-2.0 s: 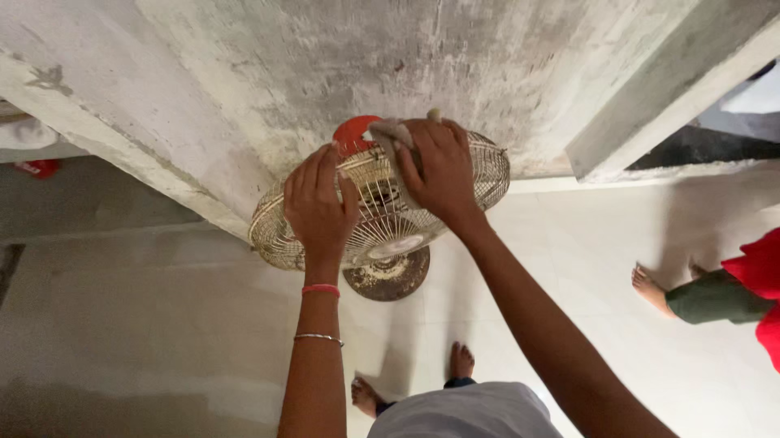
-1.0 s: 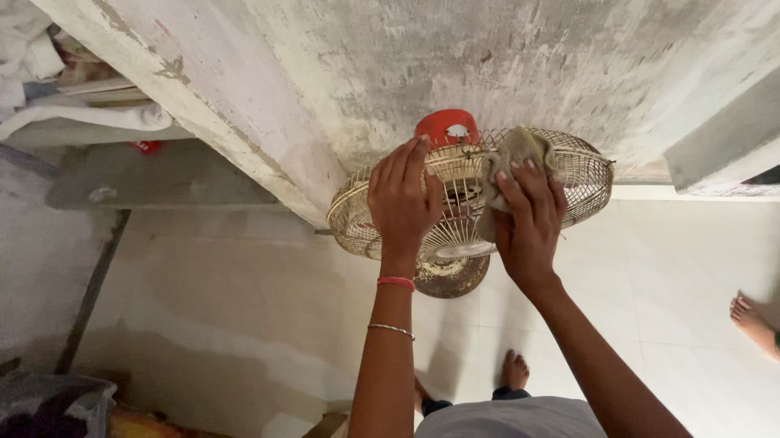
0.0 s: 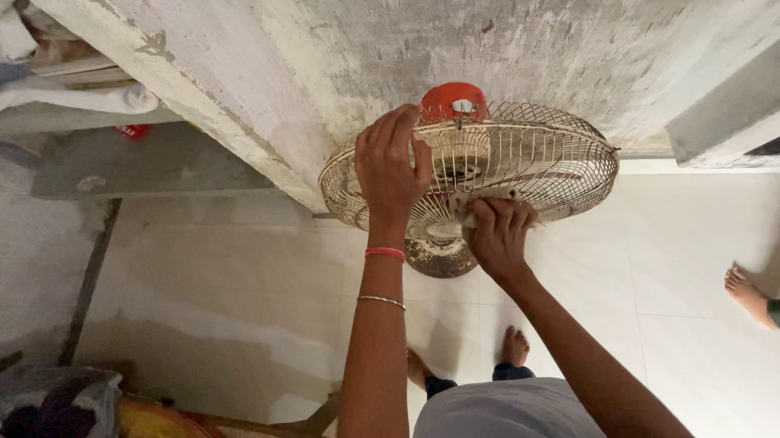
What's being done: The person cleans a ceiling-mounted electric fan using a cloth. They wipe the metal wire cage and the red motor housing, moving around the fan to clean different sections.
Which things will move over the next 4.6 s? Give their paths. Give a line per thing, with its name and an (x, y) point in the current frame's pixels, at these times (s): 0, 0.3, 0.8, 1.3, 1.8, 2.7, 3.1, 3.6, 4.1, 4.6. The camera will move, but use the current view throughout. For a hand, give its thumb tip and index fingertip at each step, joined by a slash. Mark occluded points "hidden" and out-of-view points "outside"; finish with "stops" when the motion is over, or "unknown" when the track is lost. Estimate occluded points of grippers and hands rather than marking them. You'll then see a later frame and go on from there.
grey cleaning cloth: (490, 202) (502, 129) (482, 198) (504, 148) (488, 217) (482, 215) (499, 108) (484, 214) (516, 108) (487, 211)
left hand: (413, 136)/(415, 106) (413, 138)/(413, 106) (418, 140)/(415, 108) (427, 138)/(423, 109) (429, 141)/(427, 110) (427, 140)/(428, 108) (426, 140)/(427, 111) (427, 140)/(426, 110) (424, 139)/(425, 109) (418, 141)/(421, 111)
right hand: (470, 212)/(479, 206) (489, 155)/(497, 142) (481, 201)/(482, 202) (480, 157)/(501, 152) (471, 226)/(480, 212) (476, 227)/(473, 212) (494, 111)/(515, 94) (475, 219)/(486, 205) (507, 108)/(530, 96) (486, 221)/(491, 206)

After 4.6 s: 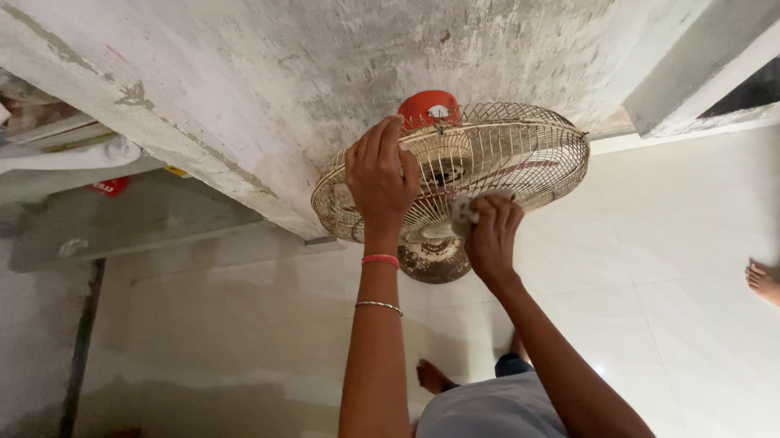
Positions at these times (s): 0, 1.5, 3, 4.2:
grey cleaning cloth: (475, 206) (481, 195) (476, 123) (451, 194)
left hand: (399, 147)/(397, 119) (400, 145)/(399, 117) (389, 154)/(383, 127) (387, 159)/(378, 129)
right hand: (475, 216)/(478, 200) (473, 196)/(485, 186) (483, 131)/(476, 103) (443, 203)/(447, 200)

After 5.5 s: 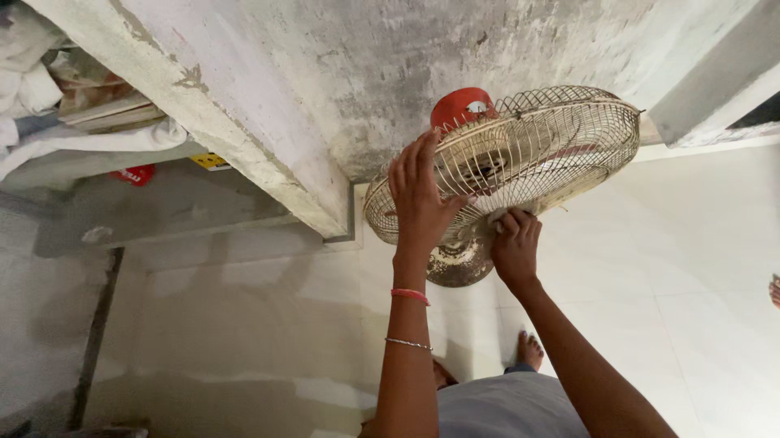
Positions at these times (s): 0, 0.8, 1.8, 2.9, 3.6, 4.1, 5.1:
grey cleaning cloth: (505, 218) (468, 157) (445, 158) (472, 202) (407, 172) (472, 229) (532, 189)
left hand: (476, 202)/(434, 133) (420, 169)/(425, 135) (391, 178)/(419, 134) (393, 207)/(388, 164) (347, 217)/(367, 182) (380, 204)/(369, 184) (477, 154)/(461, 115)
right hand: (500, 224)/(504, 218) (451, 175)/(457, 158) (422, 183)/(430, 160) (464, 216)/(457, 208) (379, 204)/(378, 182) (467, 250)/(446, 238) (514, 200)/(527, 189)

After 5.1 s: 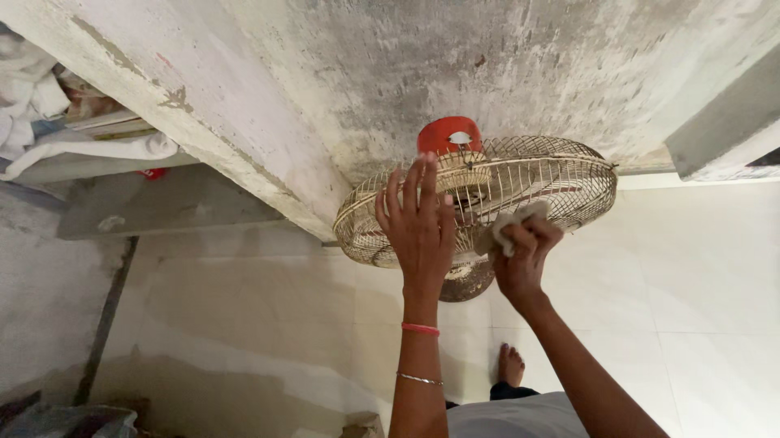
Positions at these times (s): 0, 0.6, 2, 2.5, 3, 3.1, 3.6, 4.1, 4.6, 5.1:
grey cleaning cloth: (512, 225) (531, 220) (546, 237) (594, 179) (554, 233) (586, 208) (568, 207) (548, 214) (513, 253) (538, 167)
left hand: (446, 195)/(431, 156) (493, 187)/(484, 155) (493, 185)/(485, 158) (489, 183)/(484, 154) (491, 189)/(483, 160) (492, 190)/(484, 162) (489, 192)/(480, 165) (494, 197)/(485, 166) (483, 201)/(486, 164) (483, 210)/(478, 173)
right hand: (496, 233)/(505, 226) (512, 234)/(528, 222) (543, 243)/(546, 224) (603, 186)/(613, 169) (556, 233)/(570, 223) (581, 216)/(604, 202) (567, 204)/(586, 201) (549, 212)/(568, 199) (497, 256)/(514, 250) (516, 191)/(537, 168)

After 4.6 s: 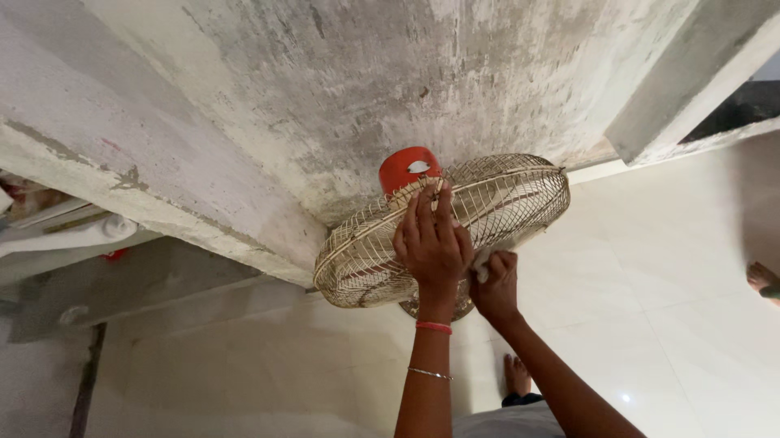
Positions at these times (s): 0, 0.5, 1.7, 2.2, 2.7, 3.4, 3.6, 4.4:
grey cleaning cloth: (487, 260) (491, 179) (461, 264) (439, 247) (432, 219) (451, 270) (430, 227) (455, 234)
left hand: (448, 219)/(444, 185) (450, 227)/(438, 194) (383, 247)/(370, 213) (378, 251)/(374, 215) (389, 250)/(381, 217) (379, 248)/(372, 218) (373, 245)/(365, 215) (424, 229)/(404, 196)
right hand: (474, 266)/(487, 257) (477, 204)/(491, 180) (455, 269)/(466, 252) (428, 251)/(437, 241) (414, 237)/(420, 216) (448, 273)/(444, 266) (424, 239)/(420, 231) (450, 236)/(463, 229)

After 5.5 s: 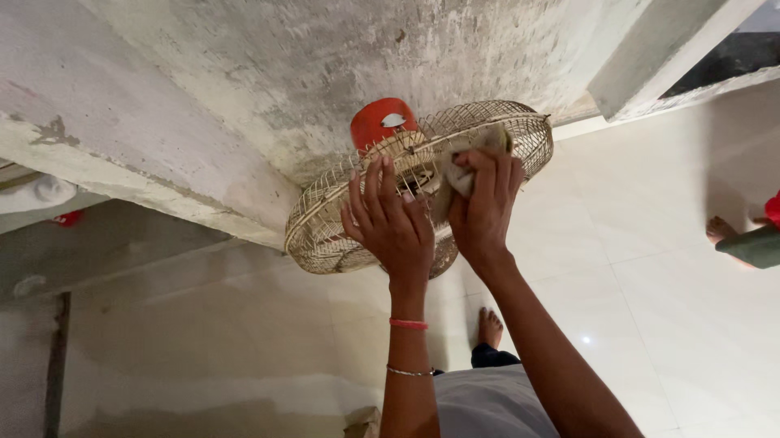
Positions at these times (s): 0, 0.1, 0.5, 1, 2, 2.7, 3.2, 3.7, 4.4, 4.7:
grey cleaning cloth: (469, 158) (460, 139) (469, 208) (465, 141) (455, 137) (413, 122) (458, 116) (457, 121) (442, 127) (436, 114)
left hand: (403, 193)/(385, 160) (407, 196)/(392, 165) (398, 198)/(387, 166) (400, 198)/(387, 165) (407, 197)/(393, 164) (412, 197)/(397, 167) (416, 198)/(406, 168) (404, 196)/(395, 171) (391, 197)/(385, 169) (384, 201)/(379, 173)
right hand: (458, 175)/(464, 162) (448, 159)/(455, 136) (451, 222)/(466, 210) (456, 161)/(457, 140) (450, 149)/(444, 119) (409, 124)/(401, 114) (458, 88)/(460, 89) (468, 87)/(469, 94) (440, 118)/(446, 103) (439, 80)/(445, 82)

